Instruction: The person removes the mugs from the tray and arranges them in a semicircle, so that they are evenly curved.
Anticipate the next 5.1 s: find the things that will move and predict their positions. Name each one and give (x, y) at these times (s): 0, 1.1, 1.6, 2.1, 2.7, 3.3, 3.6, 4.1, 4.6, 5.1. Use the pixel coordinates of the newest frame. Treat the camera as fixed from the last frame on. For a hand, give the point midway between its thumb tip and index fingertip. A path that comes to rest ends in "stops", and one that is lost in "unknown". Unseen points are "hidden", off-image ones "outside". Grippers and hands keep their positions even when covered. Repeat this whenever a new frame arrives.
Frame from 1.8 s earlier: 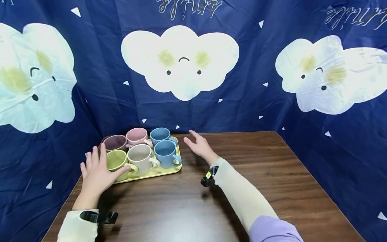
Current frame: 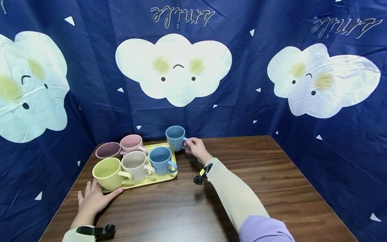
blue mug: (175, 138) (205, 134) (210, 134) stops
blue mug: (161, 161) (161, 161) (161, 161) (161, 161) (161, 161) (161, 161) (161, 160) (162, 160) (174, 152) (188, 146)
right hand: (180, 142) (202, 141) (206, 142) (207, 141) (208, 150) (174, 163) (167, 169) (170, 168) (180, 161) (192, 154)

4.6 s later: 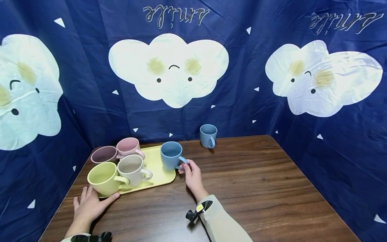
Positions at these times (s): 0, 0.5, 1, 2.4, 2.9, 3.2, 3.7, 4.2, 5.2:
blue mug: (171, 155) (186, 148) (192, 144) (192, 140) stops
beige mug: (131, 170) (131, 170) (131, 170) (131, 170) (131, 170) (131, 170) (131, 170) (132, 170) (157, 161)
right hand: (178, 164) (190, 157) (196, 152) (197, 146) (200, 151) (189, 156) (156, 165) (140, 176) (166, 168)

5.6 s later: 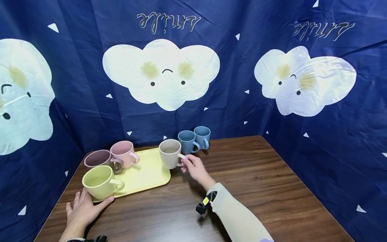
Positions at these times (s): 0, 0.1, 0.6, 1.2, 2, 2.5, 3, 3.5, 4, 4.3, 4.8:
beige mug: (171, 154) (175, 152) (195, 147) (217, 142) stops
right hand: (177, 162) (181, 160) (202, 155) (221, 151) (219, 150) (216, 149) (212, 148) (207, 148) (208, 148) (204, 149) (170, 151)

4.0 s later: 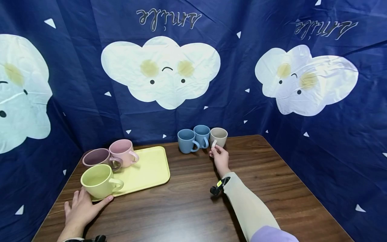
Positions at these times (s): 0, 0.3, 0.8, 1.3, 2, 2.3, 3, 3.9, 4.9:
yellow-green mug: (97, 181) (97, 181) (97, 181) (97, 181) (98, 181) (99, 181) (126, 172) (188, 151) (226, 150)
right hand: (208, 147) (204, 148) (169, 150) (135, 165) (109, 186) (110, 188) (136, 179) (191, 162) (222, 163)

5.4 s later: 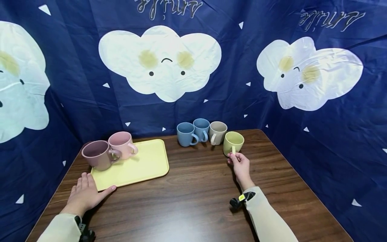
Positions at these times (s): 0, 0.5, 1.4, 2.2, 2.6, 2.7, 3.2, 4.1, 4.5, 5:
pink mug: (122, 145) (122, 145) (122, 145) (122, 145) (122, 145) (122, 145) (121, 145) (130, 148) (142, 149) (158, 145)
right hand: (225, 154) (220, 151) (212, 147) (185, 149) (154, 144) (147, 144) (125, 153) (135, 153) (149, 153) (165, 150)

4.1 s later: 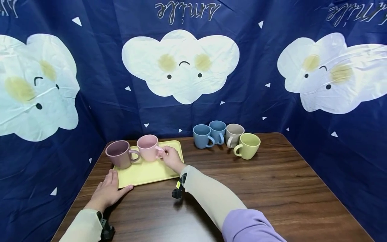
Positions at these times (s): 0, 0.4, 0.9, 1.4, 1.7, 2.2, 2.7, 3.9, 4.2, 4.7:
pink mug: (148, 148) (160, 150) (175, 146) (188, 146) (192, 147) (196, 148) stops
right hand: (153, 154) (166, 154) (182, 151) (195, 150) (199, 150) (203, 151) (205, 148) (154, 138) (141, 147) (131, 155)

